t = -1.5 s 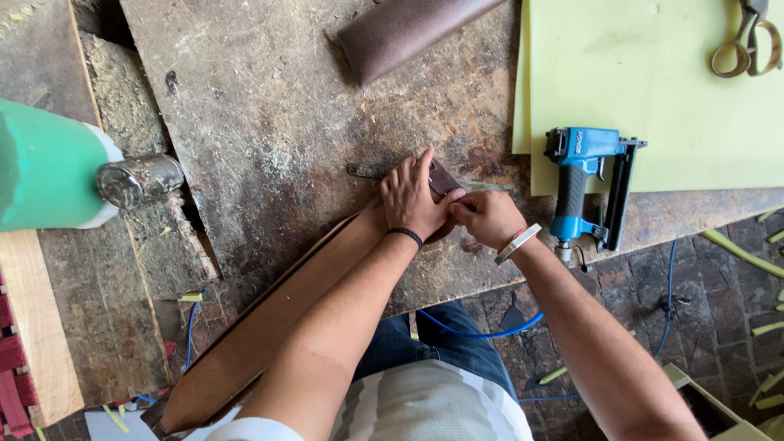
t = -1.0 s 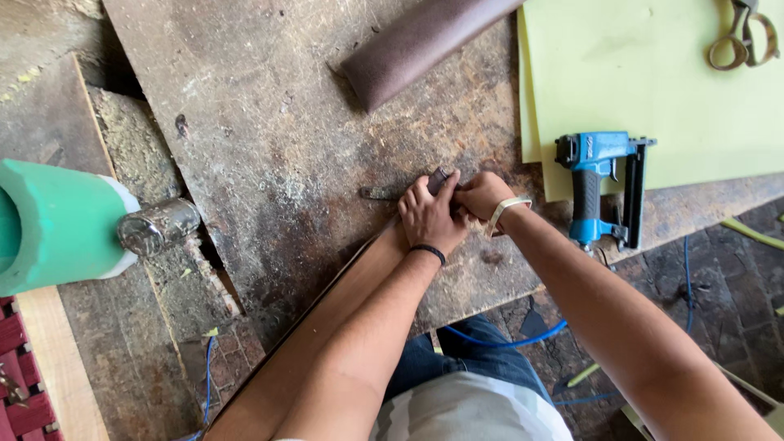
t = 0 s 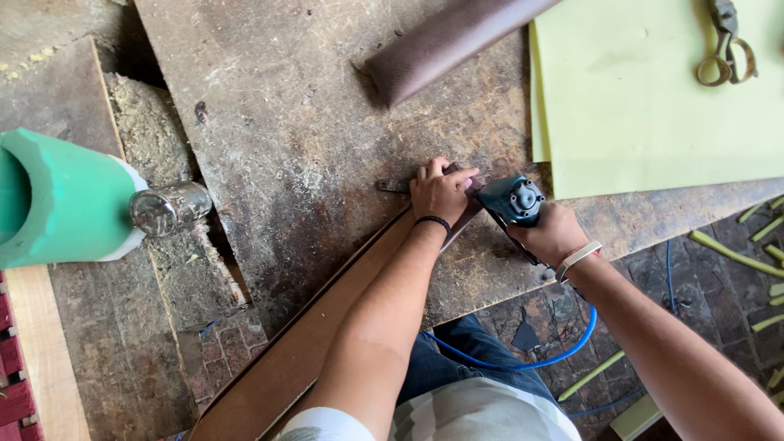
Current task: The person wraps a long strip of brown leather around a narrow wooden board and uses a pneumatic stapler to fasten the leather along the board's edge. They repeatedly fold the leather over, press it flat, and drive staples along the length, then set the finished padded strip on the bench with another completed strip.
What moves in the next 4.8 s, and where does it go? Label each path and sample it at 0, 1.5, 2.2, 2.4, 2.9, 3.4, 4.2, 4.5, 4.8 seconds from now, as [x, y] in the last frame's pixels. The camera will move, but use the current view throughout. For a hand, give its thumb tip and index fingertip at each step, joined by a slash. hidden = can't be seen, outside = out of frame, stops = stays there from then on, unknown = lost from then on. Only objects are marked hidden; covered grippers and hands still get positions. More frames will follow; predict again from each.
wooden board wrapped in brown leather: [331, 316] [395, 255] [383, 252] [381, 255] [388, 249] [401, 236] [414, 228] [407, 234] [414, 229]
blue pneumatic stapler with air hose: [514, 208] [603, 157] [603, 146] [539, 213] [510, 208] [470, 220] [406, 307] [410, 309] [400, 314]
left hand: [468, 181]/[475, 173] [394, 212]/[387, 209] [440, 236]/[424, 239] [442, 237]/[422, 235] [448, 236]/[430, 231] [366, 337]/[352, 332] [361, 311]/[342, 309] stops
right hand: [513, 230]/[528, 226] [493, 248]/[494, 232] [588, 167]/[626, 138] [541, 234]/[557, 226] [520, 225]/[543, 217] [483, 234]/[493, 230] [429, 319]/[434, 295] [432, 320]/[447, 303] [424, 322]/[439, 307]

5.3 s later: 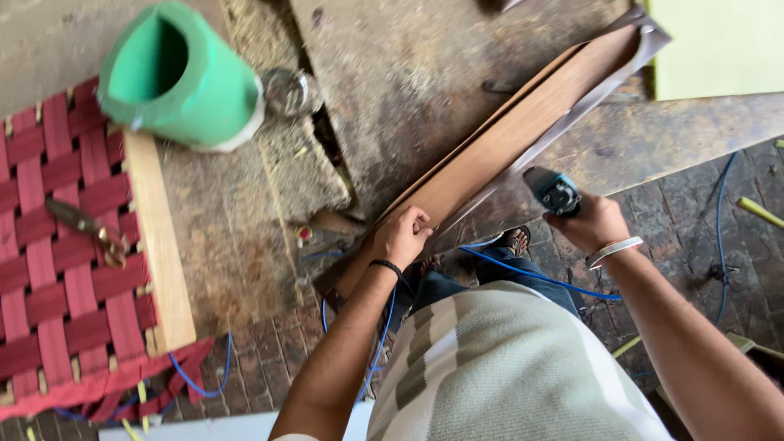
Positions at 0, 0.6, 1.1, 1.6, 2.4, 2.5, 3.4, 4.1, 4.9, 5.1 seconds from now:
wooden board wrapped in brown leather: [492, 153] [464, 176] [528, 127] [536, 146] [531, 134] [528, 137] [508, 135] [510, 135] [527, 134] [551, 125]
blue pneumatic stapler with air hose: [555, 196] [702, 77] [733, 71] [733, 71] [733, 71] [733, 71] [737, 22] [690, 4] [744, 11] [744, 11]
left hand: [431, 230]/[423, 220] [457, 136]/[447, 142] [546, 123]/[526, 118] [564, 140]/[553, 136] [635, 46]/outside [623, 49]/[622, 9] [579, 62]/[602, 4] [575, 68]/[600, 8] [600, 53]/[614, 2] [641, 41]/outside
right hand: [549, 220]/[565, 205] [660, 113]/[695, 76] [622, 90]/[616, 90] [644, 49]/[620, 63] [621, 65]/[604, 60] [621, 62]/[603, 57] [683, 78]/[695, 76] [647, 59]/[663, 69] [645, 73]/[660, 63] [613, 78]/[588, 96]

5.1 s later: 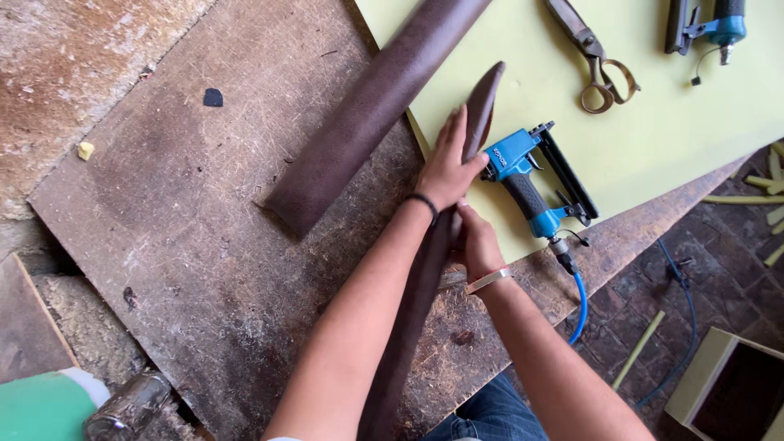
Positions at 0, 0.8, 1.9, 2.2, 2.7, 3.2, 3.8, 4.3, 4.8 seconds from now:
wooden board wrapped in brown leather: [426, 269] [419, 268] [393, 275] [396, 273] [401, 266] [402, 258] [453, 219] [451, 214] [443, 214]
blue pneumatic stapler with air hose: [537, 180] [537, 180] [494, 156] [488, 153] [465, 200] [550, 153] [560, 183] stops
left hand: [479, 155]/[458, 106] [488, 182]/[478, 127] [424, 209]/[416, 152] [425, 211]/[416, 155] [426, 217]/[414, 151] [423, 212]/[412, 149] [432, 244]/[425, 211] [425, 252]/[423, 215] [479, 178]/[465, 128]
right hand: [466, 203]/[451, 225] [450, 204]/[448, 197] [489, 177]/[501, 172] [482, 177]/[497, 174] [465, 222]/[490, 221] [528, 178]/[562, 138] [482, 206]/[463, 214] [482, 205]/[465, 209] [462, 198]/[452, 203]

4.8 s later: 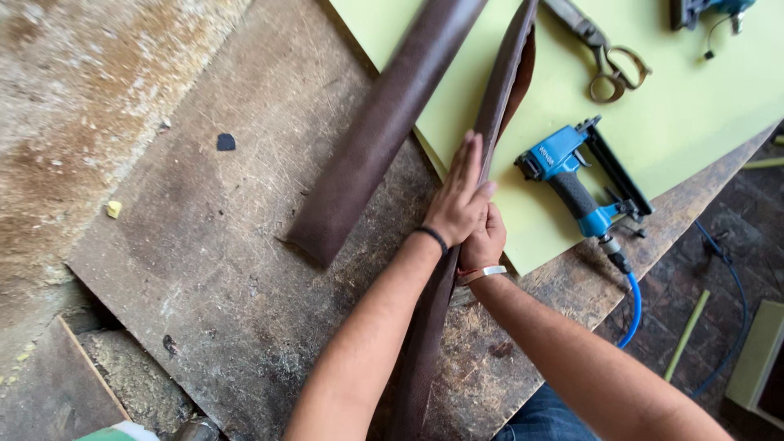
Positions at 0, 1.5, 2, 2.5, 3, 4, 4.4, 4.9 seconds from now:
wooden board wrapped in brown leather: [463, 223] [445, 233] [444, 236] [474, 195] [474, 197] [463, 185] [462, 190] [460, 179]
blue pneumatic stapler with air hose: [581, 179] [503, 192] [517, 194] [566, 184] [566, 184] [566, 184] [559, 165] [516, 188]
left hand: [495, 183]/[473, 135] [453, 230]/[437, 171] [449, 236]/[434, 174] [495, 203]/[459, 152] [448, 286]/[441, 250] [458, 251]/[438, 196] stops
right hand: [480, 204]/[470, 210] [502, 213]/[524, 204] [514, 213]/[525, 174] [475, 251]/[461, 266] [490, 224]/[478, 234] [488, 210]/[495, 212] [559, 188]/[590, 159] [524, 207]/[533, 196]

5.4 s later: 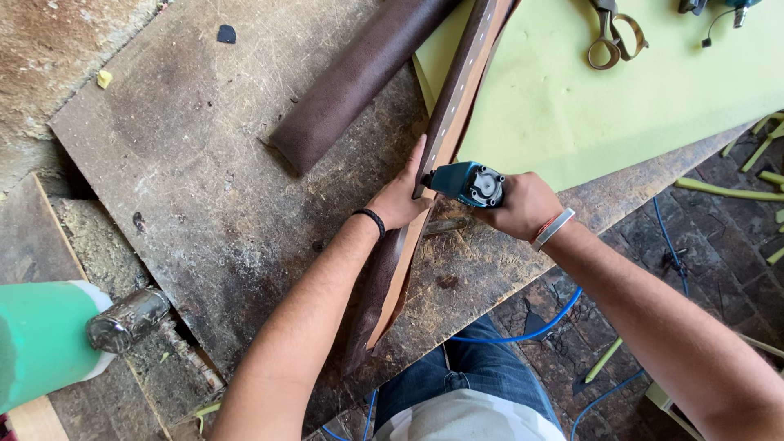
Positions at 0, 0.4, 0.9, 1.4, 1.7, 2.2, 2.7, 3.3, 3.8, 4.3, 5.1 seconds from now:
wooden board wrapped in brown leather: [448, 125] [444, 125] [453, 137] [460, 152] [461, 153] [459, 134] [447, 127] [449, 119] [451, 118] [453, 121] [449, 153]
blue pneumatic stapler with air hose: [469, 186] [466, 197] [540, 155] [540, 155] [540, 155] [540, 155] [540, 145] [483, 212] [449, 232] [467, 224] [515, 182]
left hand: [430, 202]/[421, 133] [427, 213]/[417, 133] [461, 198]/[434, 139] [405, 268]/[405, 226] [431, 250]/[423, 200] [422, 250]/[410, 205] [410, 248]/[403, 196] [412, 244]/[402, 191] [411, 243]/[400, 188] [415, 255]/[408, 191] [426, 252]/[414, 207]
right hand: [477, 215]/[494, 205] [472, 225]/[485, 212] [452, 222]/[452, 223] [457, 225]/[443, 234] [454, 229]/[443, 234] [442, 219]/[431, 226] [514, 170]/[541, 133] [480, 222]/[501, 198] [453, 235]/[482, 226] [474, 232]/[482, 204] [425, 274]/[418, 281]

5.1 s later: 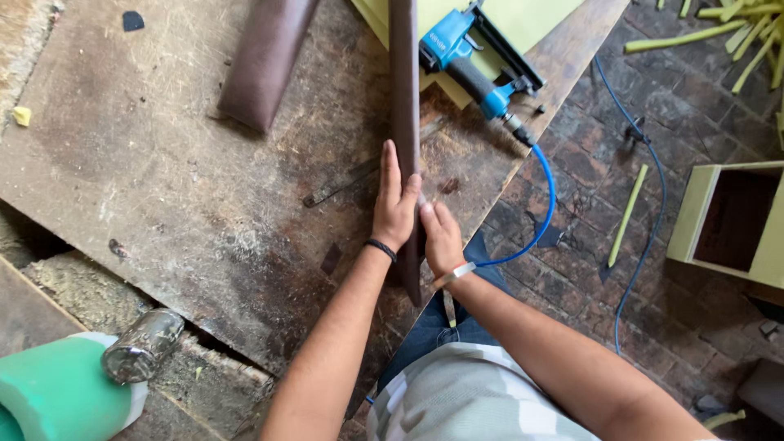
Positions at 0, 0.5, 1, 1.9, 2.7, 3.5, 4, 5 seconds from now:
wooden board wrapped in brown leather: [404, 74] [410, 74] [398, 23] [387, 24] [393, 21] [385, 54] [386, 68] [386, 68]
blue pneumatic stapler with air hose: [478, 61] [478, 61] [474, 52] [429, 173] [433, 222] [435, 206] [317, 272] outside
left hand: [418, 176]/[391, 140] [426, 229]/[402, 190] [414, 231]/[384, 189] [398, 210]/[363, 167] [411, 241]/[381, 218] [379, 251]/[355, 238] [358, 327]/[311, 305] [271, 321]/[251, 317]
right hand: [426, 204]/[421, 216] [430, 200]/[425, 212] [464, 87]/[481, 37] [436, 183]/[448, 162] [443, 225]/[461, 203] [429, 205]/[428, 190] [303, 260]/[303, 265] [423, 147]/[416, 143]

